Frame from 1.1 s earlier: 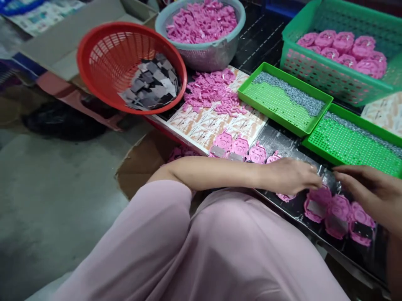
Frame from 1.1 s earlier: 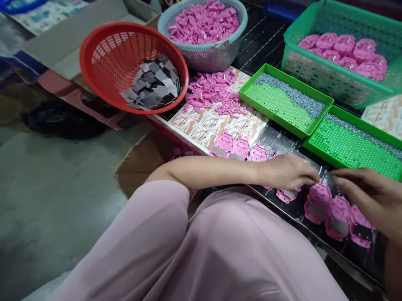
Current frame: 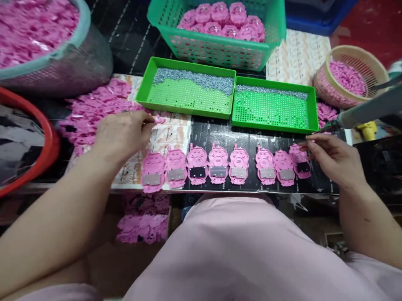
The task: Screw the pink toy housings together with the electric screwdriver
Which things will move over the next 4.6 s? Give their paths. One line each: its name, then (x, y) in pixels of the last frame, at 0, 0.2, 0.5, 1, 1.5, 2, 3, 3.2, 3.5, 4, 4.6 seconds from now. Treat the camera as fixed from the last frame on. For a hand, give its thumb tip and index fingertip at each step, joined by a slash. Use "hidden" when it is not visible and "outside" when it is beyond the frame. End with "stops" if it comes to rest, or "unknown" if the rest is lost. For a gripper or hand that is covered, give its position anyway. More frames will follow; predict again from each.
small pink plastic insert: hidden hidden hidden hidden hidden hidden hidden hidden hidden (331, 147) (325, 158)
left hand: (155, 123)/(156, 125) (212, 136)/(214, 133) (282, 180)/(282, 179) (278, 183)/(281, 180) (277, 177)/(280, 178) (311, 172)/(313, 146) (290, 184)/(302, 175) (290, 185)/(303, 174) (290, 185)/(302, 175) (291, 184)/(302, 175) (293, 185)/(304, 174)
right hand: (308, 145)/(304, 139) (299, 151)/(296, 148) (280, 148)/(279, 148) (269, 148)/(270, 149) (278, 145)/(282, 142) (322, 154)/(321, 153) (282, 146)/(287, 146) (282, 145)/(287, 144) (285, 145)/(288, 141) (335, 153)/(330, 146) (328, 162)/(326, 158)

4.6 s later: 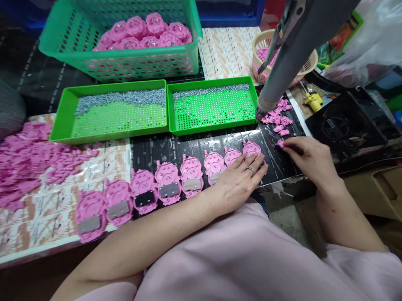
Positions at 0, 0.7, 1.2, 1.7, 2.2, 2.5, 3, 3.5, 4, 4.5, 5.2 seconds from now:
small pink plastic insert: (281, 144) (274, 152) (261, 149) (249, 146) stops
small pink plastic insert: hidden hidden hidden hidden hidden hidden (279, 138) (273, 155) (252, 151) (231, 153) (232, 153)
left hand: (257, 181)/(265, 166) (253, 178)/(262, 167) (253, 179)/(262, 168) (254, 179)/(262, 167) (253, 179)/(260, 168) (252, 178)/(262, 166) (253, 184)/(259, 169) (234, 186)/(240, 171) (236, 183)/(243, 170) stops
right hand: (285, 147)/(283, 143) (283, 153)/(271, 149) (268, 152)/(262, 148) (256, 148)/(249, 145) (250, 154)/(251, 146) (269, 143)/(265, 135) (281, 143)/(277, 135) (277, 156)/(278, 147) (260, 156)/(255, 151) (237, 157)/(234, 152) (238, 154)/(235, 147)

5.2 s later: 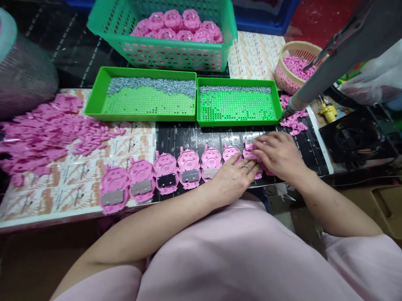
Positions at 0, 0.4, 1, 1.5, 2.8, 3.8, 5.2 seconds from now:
small pink plastic insert: hidden (293, 135) (235, 155) (227, 152) (248, 149) (232, 154) (232, 154)
small pink plastic insert: hidden hidden hidden hidden hidden (301, 129) (202, 141)
left hand: (252, 175)/(258, 167) (251, 176)/(260, 166) (236, 182)/(243, 168) (233, 180)/(240, 169) (250, 178)/(251, 162) (238, 171)/(241, 161) (155, 165)/(164, 148)
right hand: (257, 149)/(254, 143) (295, 137)/(295, 135) (244, 157)/(238, 155) (235, 156)/(231, 151) (251, 156)/(251, 149) (301, 132)/(304, 130) (206, 137)/(202, 136)

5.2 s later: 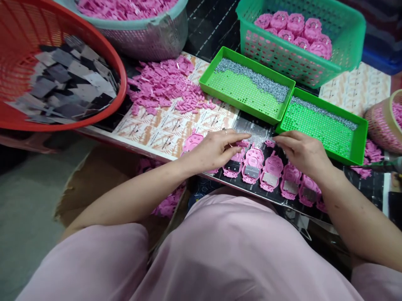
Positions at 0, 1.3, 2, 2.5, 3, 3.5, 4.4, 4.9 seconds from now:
small pink plastic insert: (271, 143) (278, 158) (273, 158) (274, 159) (274, 157) (274, 158) hidden hidden
small pink plastic insert: (242, 144) hidden hidden hidden hidden (271, 164) (251, 149) (249, 154)
left hand: (240, 148)/(251, 138) (267, 181)/(268, 180) (267, 181)/(268, 180) (267, 180)/(267, 179) (266, 178)/(267, 178) (269, 167)/(271, 166) (247, 174)/(251, 167) (247, 177)/(252, 169)
right hand: (279, 142)/(272, 139) (283, 165)/(281, 159) (279, 169)/(275, 158) (276, 170)/(274, 158) (276, 168)/(276, 158) (274, 166)/(279, 166) (261, 156)/(257, 150) (254, 163)/(256, 152)

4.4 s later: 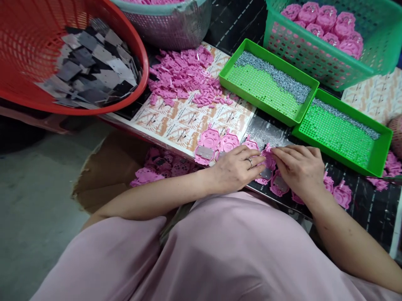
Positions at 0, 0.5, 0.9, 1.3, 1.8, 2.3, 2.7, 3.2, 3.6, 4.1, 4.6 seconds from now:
small pink plastic insert: hidden hidden hidden hidden (212, 75) (241, 110) (250, 144) (247, 146) (247, 145) (248, 147) hidden
small pink plastic insert: hidden hidden hidden hidden hidden hidden hidden hidden hidden (201, 56) (231, 118)
left hand: (261, 174)/(264, 167) (259, 176)/(265, 169) (239, 152)/(247, 147) (215, 87)/(215, 87) (213, 76)/(214, 81) (237, 98)/(243, 104) (235, 149)/(239, 147) (240, 170)/(247, 165) (234, 145)/(240, 143) (210, 75)/(210, 75) (231, 117)/(231, 116)
right hand: (275, 157)/(272, 151) (267, 163)/(270, 153) (267, 164)/(271, 154) (268, 162)/(270, 154) (268, 162)/(271, 157) (256, 128)/(252, 119) (260, 146)/(259, 142) (251, 153)/(253, 146) (249, 151)/(254, 147) (264, 142)/(262, 138) (236, 131)/(233, 121)

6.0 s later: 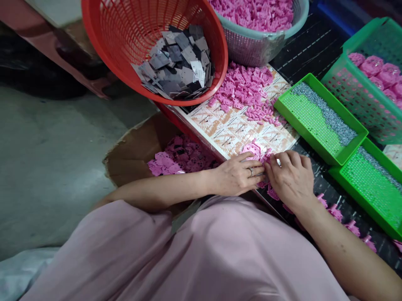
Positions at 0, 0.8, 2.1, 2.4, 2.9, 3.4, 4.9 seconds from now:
light green screw tray: (321, 120) (321, 120) (321, 120) (321, 120) (321, 120) (320, 113) (314, 132)
small pink plastic insert: hidden (270, 83) (270, 141) (254, 147) (250, 148) (256, 148) hidden
left hand: (259, 185)/(263, 179) (257, 99)/(261, 101) (254, 142)/(258, 136) (244, 177)/(247, 161) (242, 175)/(247, 162) (254, 186)/(262, 161) (272, 187)/(286, 171)
right hand: (267, 164)/(271, 161) (274, 164)/(275, 156) (270, 147)/(270, 142) (259, 150)/(259, 147) (249, 153)/(255, 153) (307, 141)/(311, 130) unknown

